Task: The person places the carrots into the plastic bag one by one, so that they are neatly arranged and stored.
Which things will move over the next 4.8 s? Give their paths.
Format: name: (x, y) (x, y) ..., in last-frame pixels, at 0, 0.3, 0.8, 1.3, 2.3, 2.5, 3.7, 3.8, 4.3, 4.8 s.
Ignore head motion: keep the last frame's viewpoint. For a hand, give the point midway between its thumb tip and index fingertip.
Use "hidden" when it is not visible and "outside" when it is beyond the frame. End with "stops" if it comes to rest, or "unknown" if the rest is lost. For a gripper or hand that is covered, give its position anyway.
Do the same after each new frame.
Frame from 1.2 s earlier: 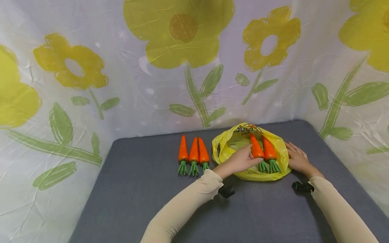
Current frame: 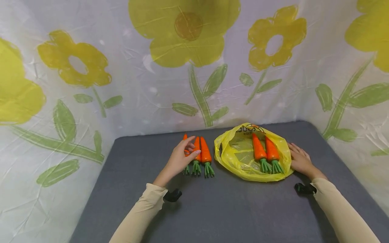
left hand: (195, 144) (185, 145) (181, 148) stops

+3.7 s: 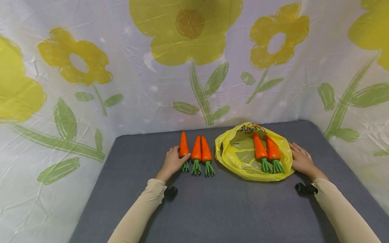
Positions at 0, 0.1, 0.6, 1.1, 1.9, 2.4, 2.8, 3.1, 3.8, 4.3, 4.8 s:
orange toy carrot with green top: (184, 149) (184, 149) (184, 149) (184, 149) (183, 149) (183, 149) (183, 149) (184, 148) (189, 147) (195, 148) (206, 149)
left hand: (181, 150) (181, 150) (181, 149) (181, 149) (181, 149) (180, 149) (180, 148) (181, 148) (186, 146) (192, 146) (203, 148)

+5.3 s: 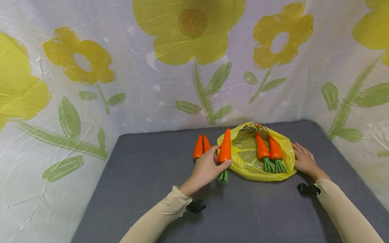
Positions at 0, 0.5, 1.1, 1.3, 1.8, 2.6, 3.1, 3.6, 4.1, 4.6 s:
orange toy carrot with green top: (225, 153) (239, 156) (247, 154) (250, 152) (253, 150) stops
left hand: (222, 153) (237, 156) (246, 152) (248, 151) stops

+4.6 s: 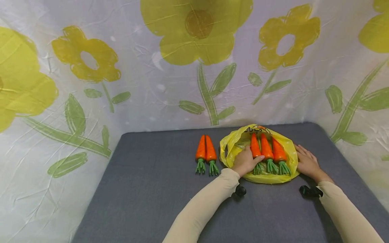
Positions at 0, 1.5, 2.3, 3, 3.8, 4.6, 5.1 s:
orange toy carrot with green top: (201, 153) hidden (201, 152) (198, 151) (198, 150) (203, 147) (214, 148)
left hand: (253, 151) (222, 135) (198, 150) (196, 149) (195, 148) (201, 145) (212, 147)

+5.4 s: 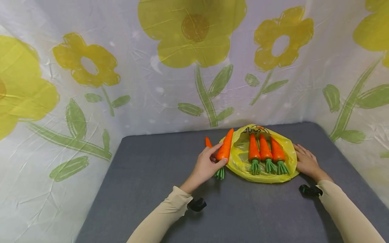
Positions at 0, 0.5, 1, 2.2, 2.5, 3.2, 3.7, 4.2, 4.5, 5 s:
orange toy carrot with green top: (224, 153) (242, 158) (247, 154) (245, 152) stops
left hand: (222, 151) (240, 156) (246, 151) (242, 150) (242, 150) (243, 151) (239, 148) (214, 142) (208, 146) (207, 150)

